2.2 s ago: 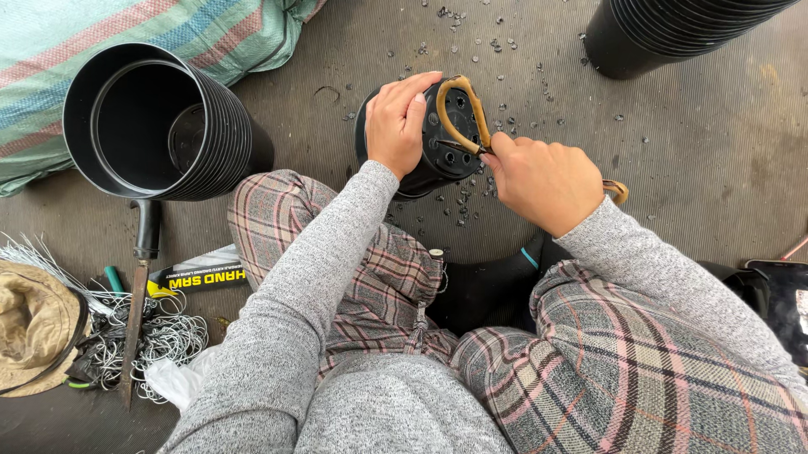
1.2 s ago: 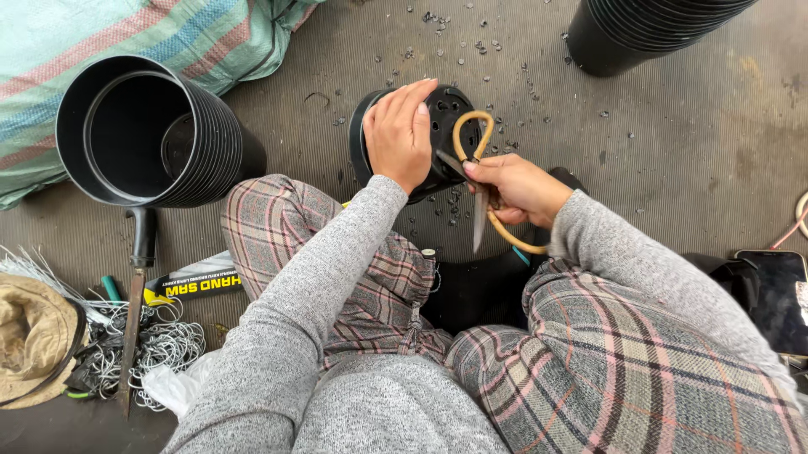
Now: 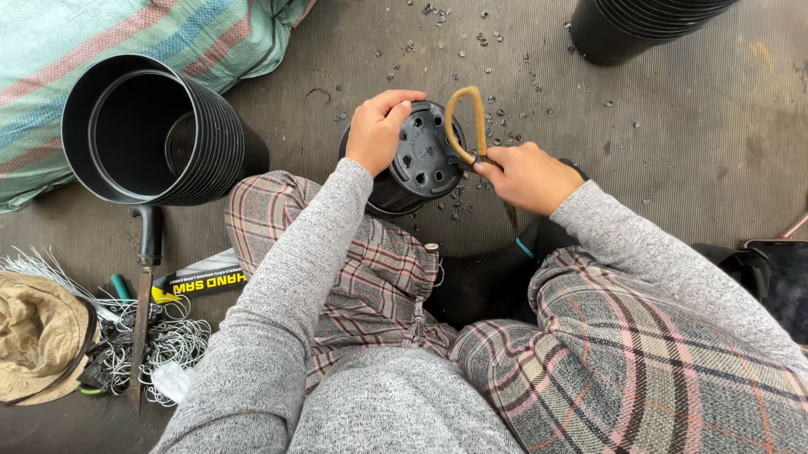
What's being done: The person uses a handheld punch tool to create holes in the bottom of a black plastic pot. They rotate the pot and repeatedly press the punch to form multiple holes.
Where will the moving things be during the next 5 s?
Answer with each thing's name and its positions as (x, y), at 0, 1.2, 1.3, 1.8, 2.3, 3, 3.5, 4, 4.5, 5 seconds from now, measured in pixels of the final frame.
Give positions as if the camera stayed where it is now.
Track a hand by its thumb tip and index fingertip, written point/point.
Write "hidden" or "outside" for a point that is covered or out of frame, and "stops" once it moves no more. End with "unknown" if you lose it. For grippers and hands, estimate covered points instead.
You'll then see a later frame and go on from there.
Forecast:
black plastic pot: (407, 156) (420, 127) (419, 129) (426, 138) (415, 123) (420, 124) (424, 122) (432, 118) (447, 112) (430, 114)
scissors with tan handles: (485, 164) (500, 131) (499, 133) (503, 153) (504, 149) (491, 143) (503, 136) (509, 138) (517, 135) (540, 121)
left hand: (404, 107)/(417, 99) (420, 102)/(432, 84) (421, 105)/(431, 86) (450, 129)/(454, 104) (408, 90)/(421, 74) (418, 97)/(434, 79) (420, 98)/(437, 78) (441, 88)/(453, 71) (475, 79)/(481, 76) (409, 82)/(393, 52)
right hand: (480, 168)/(488, 171) (492, 129)/(501, 138) (490, 131)/(502, 146) (500, 140)/(495, 163) (505, 138)/(503, 165) (486, 145)/(488, 141) (500, 133)/(509, 143) (505, 140)/(521, 144) (519, 142)/(537, 145) (538, 122)/(552, 131)

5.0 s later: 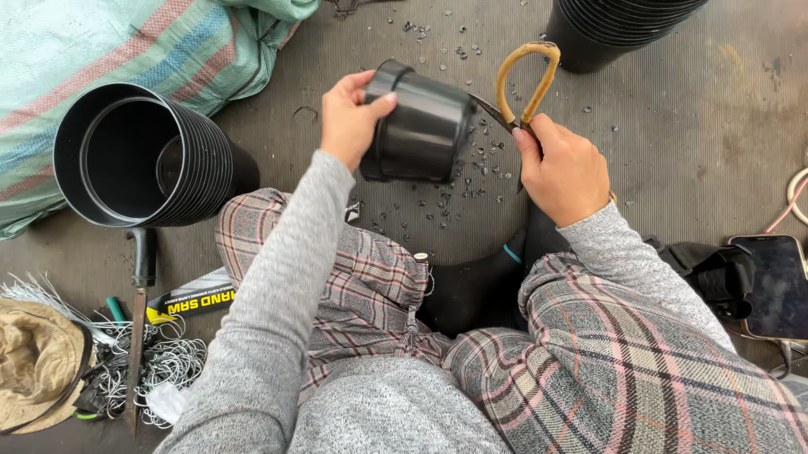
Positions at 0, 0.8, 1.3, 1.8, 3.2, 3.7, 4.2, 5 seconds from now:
black plastic pot: (417, 126) (421, 159) (418, 158) (417, 161) (416, 161) (402, 158) (401, 157) (409, 159)
scissors with tan handles: (521, 129) (470, 172) (462, 177) (461, 179) (459, 181) (451, 183) (452, 182) (457, 173)
left hand: (394, 97)/(378, 68) (416, 199)/(418, 195) (403, 194)/(401, 192) (403, 196)/(399, 194) (404, 204)/(399, 195) (381, 176)/(382, 176) (383, 178)/(381, 179) (386, 205)/(382, 198)
right hand: (519, 130)/(533, 138) (467, 175)/(474, 171) (463, 182)/(473, 177) (462, 184)/(473, 179) (460, 185)/(474, 184) (454, 186)/(463, 183) (454, 185)/(463, 182) (459, 178)/(471, 175)

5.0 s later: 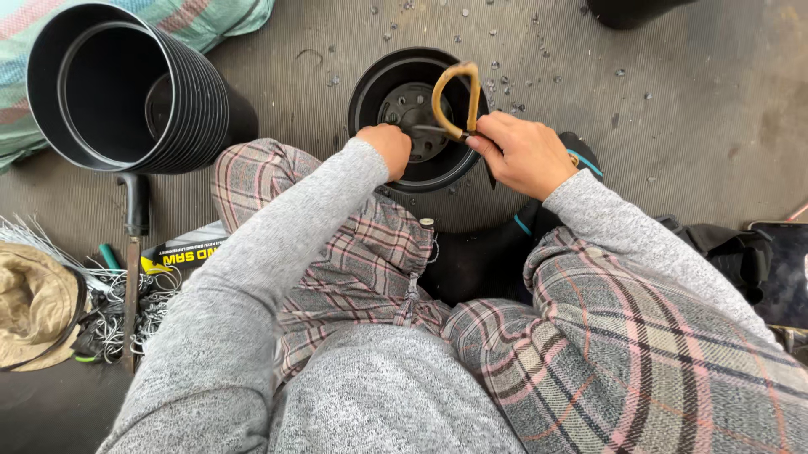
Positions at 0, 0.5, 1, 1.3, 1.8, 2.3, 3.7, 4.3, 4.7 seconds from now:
black plastic pot: (418, 117) (415, 121) (412, 117) (412, 103) (406, 105) (424, 97) (416, 90) (436, 96) (436, 95)
scissors with tan handles: (470, 136) (468, 142) (459, 146) (482, 119) (502, 110) (507, 111) (505, 137) (529, 106) (525, 111)
left hand: (390, 166)/(387, 159) (395, 169)/(395, 157) (401, 156)/(405, 141) (400, 191)/(402, 166) (412, 24)/(411, 5) (430, 13)/(417, 1) (404, 8)/(398, 8) (432, 12)/(418, 6) (433, 12)/(420, 6)
right hand: (472, 141)/(484, 139) (469, 146)/(480, 143) (465, 152)/(471, 142) (482, 125)/(490, 118) (503, 113)/(511, 107) (509, 113)/(519, 116) (506, 142)/(518, 143) (527, 109)/(539, 110) (524, 117)/(538, 120)

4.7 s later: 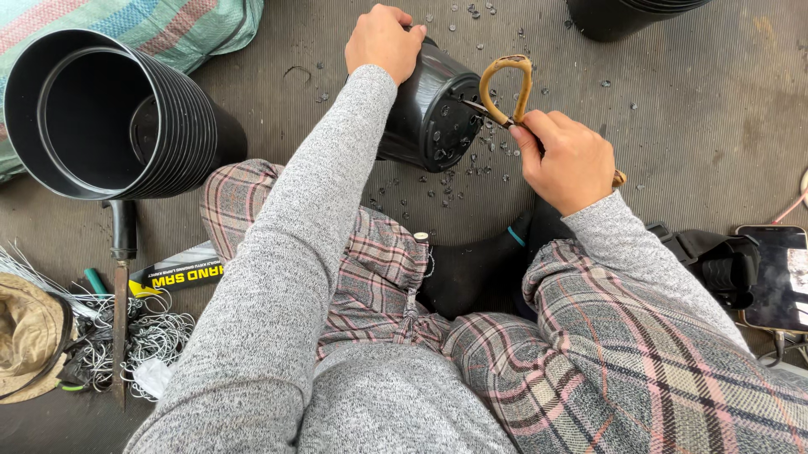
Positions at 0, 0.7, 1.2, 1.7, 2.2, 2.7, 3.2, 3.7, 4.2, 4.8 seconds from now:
scissors with tan handles: (515, 124) (515, 123) (527, 124) (533, 114) (526, 79) (523, 107) (505, 119) (505, 134) stops
left hand: (421, 26)/(407, 20) (419, 26)/(407, 20) (414, 27)/(402, 22) (435, 30)/(418, 20) (439, 29)/(423, 15) (443, 29)/(428, 15) (438, 27)/(424, 18) (445, 29)/(432, 20) (423, 28)/(415, 24) (431, 36)/(422, 30)
right hand: (514, 129)/(528, 132) (513, 127)/(527, 130) (529, 123)/(542, 132) (531, 121)/(550, 118) (546, 73)/(539, 62) (517, 112)/(523, 97) (502, 125)/(511, 121) (503, 139)/(498, 152) (508, 138)/(517, 134) (504, 140)/(516, 145)

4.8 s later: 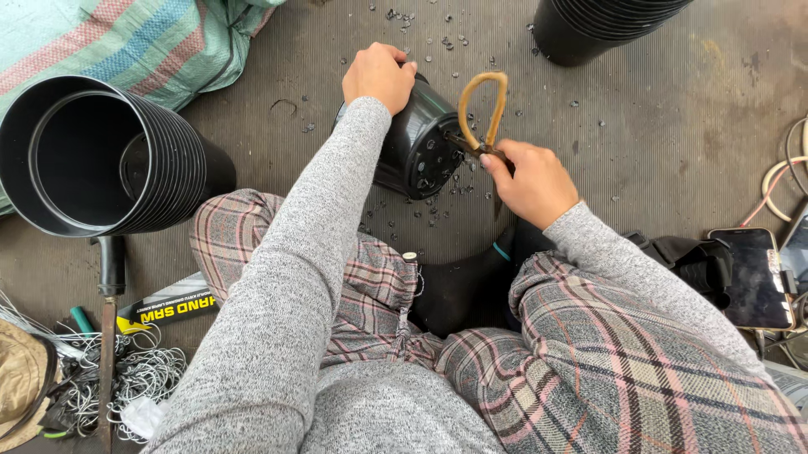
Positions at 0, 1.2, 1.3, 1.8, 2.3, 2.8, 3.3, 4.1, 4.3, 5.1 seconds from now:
scissors with tan handles: (486, 153) (494, 156) (503, 154) (495, 138) (501, 156) (504, 158) (489, 148) (480, 171) (474, 173) (498, 159)
left hand: (409, 66)/(401, 61) (403, 60)/(393, 57) (402, 60)/(392, 57) (410, 63)/(397, 58) (430, 74)/(420, 65) (414, 65)/(405, 60) (418, 69)/(408, 64) (403, 66)/(393, 65) (399, 67)/(390, 67) (368, 77)/(365, 81)
right hand: (485, 160)/(496, 163) (494, 159)/(502, 164) (500, 154)/(509, 161) (493, 144)/(514, 146) (503, 160)/(517, 162) (499, 158)/(511, 156) (485, 153)/(512, 160) (480, 160)/(475, 188) (468, 180)/(467, 192) (495, 168)/(512, 172)

